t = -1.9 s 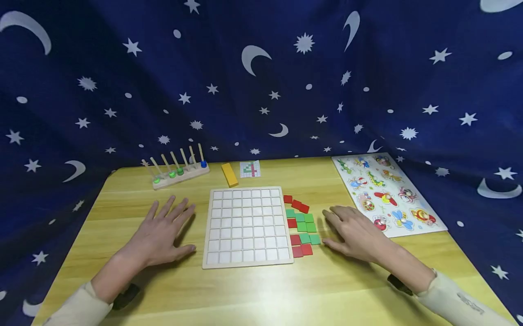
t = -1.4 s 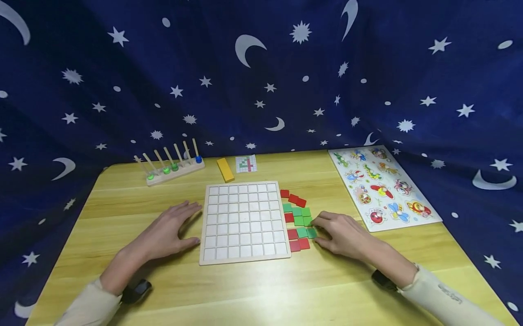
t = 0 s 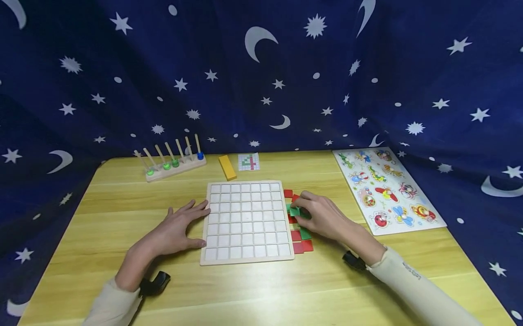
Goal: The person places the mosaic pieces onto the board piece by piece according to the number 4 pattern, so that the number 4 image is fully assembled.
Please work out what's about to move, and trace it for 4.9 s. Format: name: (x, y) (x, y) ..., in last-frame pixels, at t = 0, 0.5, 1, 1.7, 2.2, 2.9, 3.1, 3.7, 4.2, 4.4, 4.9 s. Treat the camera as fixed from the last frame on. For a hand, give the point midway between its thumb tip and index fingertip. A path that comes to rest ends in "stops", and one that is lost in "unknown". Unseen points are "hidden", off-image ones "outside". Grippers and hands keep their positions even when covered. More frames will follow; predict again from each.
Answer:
teal-green square tile: (294, 212) (275, 198) (261, 191) (254, 188) stops
teal-green square tile: (291, 209) (291, 209) (291, 209) (291, 209) (291, 209) (291, 209) (291, 208) (290, 205) (271, 197) (262, 197) (247, 197)
right hand: (300, 215) (279, 200) (266, 192) (258, 189) (273, 185) (294, 209) (294, 210) (295, 207) (275, 200) (267, 199) (252, 200)

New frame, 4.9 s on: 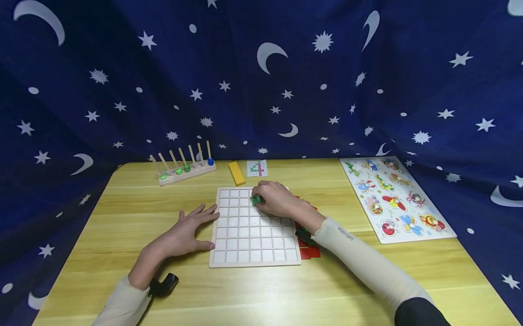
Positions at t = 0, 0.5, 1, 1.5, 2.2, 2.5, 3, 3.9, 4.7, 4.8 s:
bright green square tile: hidden hidden hidden hidden (318, 218) (319, 218) (320, 215) (275, 210) (247, 210) (245, 210)
right hand: (260, 204) (259, 205) (268, 198) (304, 207) (323, 219) (325, 219) (327, 219) (281, 214) (253, 214) (252, 214)

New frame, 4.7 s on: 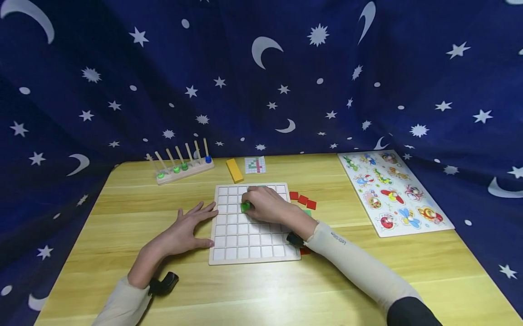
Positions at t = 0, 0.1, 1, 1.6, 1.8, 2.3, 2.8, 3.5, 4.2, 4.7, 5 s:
bright green square tile: hidden hidden hidden hidden hidden (318, 224) (303, 218) (272, 218) (246, 218) (233, 216) (231, 218)
right hand: (251, 211) (250, 211) (264, 212) (311, 215) (318, 220) (324, 227) (310, 222) (277, 222) (253, 222) (240, 221) (237, 222)

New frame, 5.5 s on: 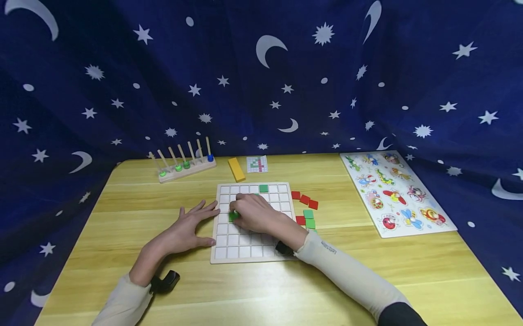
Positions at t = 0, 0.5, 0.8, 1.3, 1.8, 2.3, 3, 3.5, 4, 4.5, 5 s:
teal-green square tile: (308, 214) (308, 214) (308, 214) (308, 214) (309, 213) (308, 211) (305, 209) (279, 214) (256, 222) (241, 225) (232, 228)
right hand: (240, 220) (262, 225) (280, 224) (307, 218) (314, 215) (315, 213) (310, 212) (285, 218) (261, 225) (246, 230) (238, 232)

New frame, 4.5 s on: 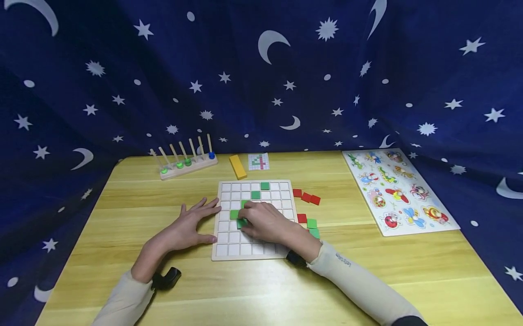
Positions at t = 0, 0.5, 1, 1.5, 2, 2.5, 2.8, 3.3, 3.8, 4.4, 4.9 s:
bright green square tile: (312, 224) (312, 224) (312, 224) (311, 222) (310, 221) (313, 219) (313, 219) (307, 216) (279, 220) (253, 223) (246, 225)
right hand: (247, 228) (239, 230) (238, 233) (275, 223) (305, 225) (316, 222) (317, 222) (311, 220) (281, 224) (257, 227) (249, 229)

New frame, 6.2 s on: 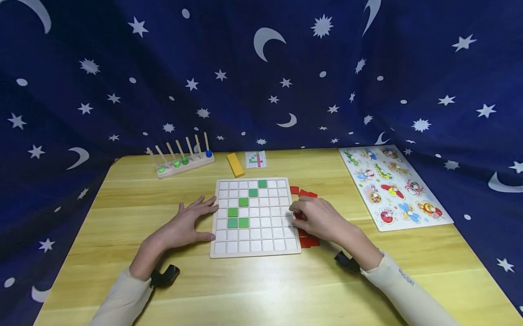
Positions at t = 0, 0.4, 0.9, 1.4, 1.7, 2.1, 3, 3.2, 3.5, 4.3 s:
teal-green square tile: (312, 229) (312, 229) (313, 225) (313, 222) (305, 218) (285, 217) (258, 222) (255, 222) stops
right hand: (297, 220) (317, 229) (317, 227) (320, 226) (310, 222) (290, 221) (263, 224) (260, 225) (259, 225) (280, 212)

